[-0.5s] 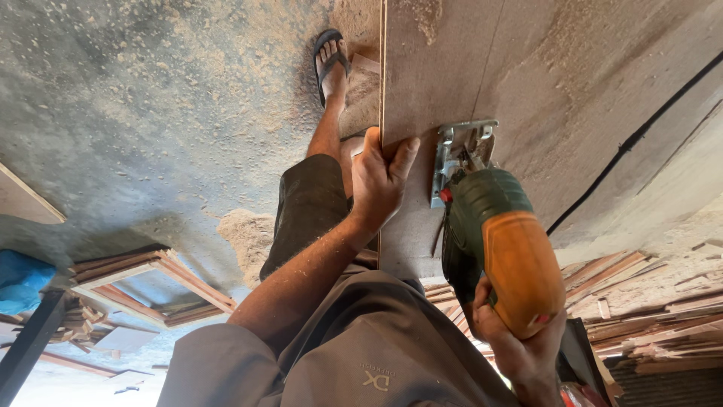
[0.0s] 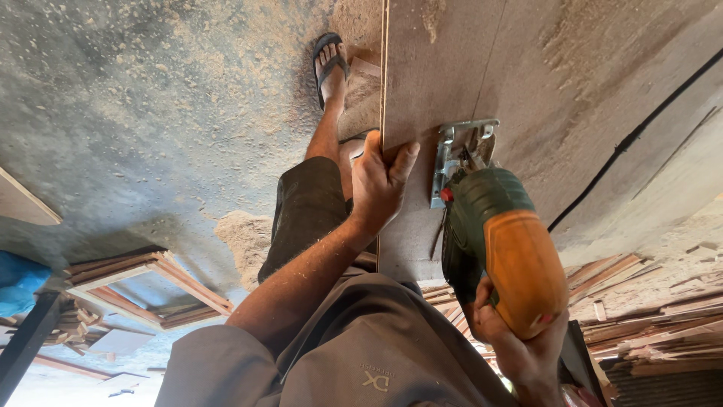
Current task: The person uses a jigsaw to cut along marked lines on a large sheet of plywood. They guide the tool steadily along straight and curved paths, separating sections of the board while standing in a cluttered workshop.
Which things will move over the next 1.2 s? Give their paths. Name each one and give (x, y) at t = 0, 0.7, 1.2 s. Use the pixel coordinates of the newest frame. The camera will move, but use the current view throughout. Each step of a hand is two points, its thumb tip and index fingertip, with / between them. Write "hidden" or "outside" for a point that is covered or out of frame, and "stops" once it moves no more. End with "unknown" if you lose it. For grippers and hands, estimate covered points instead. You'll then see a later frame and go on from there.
green and orange jigsaw: (498, 232) (501, 228) (495, 212)
right hand: (485, 309)/(484, 291) (487, 305)/(488, 283) (485, 288)/(484, 257)

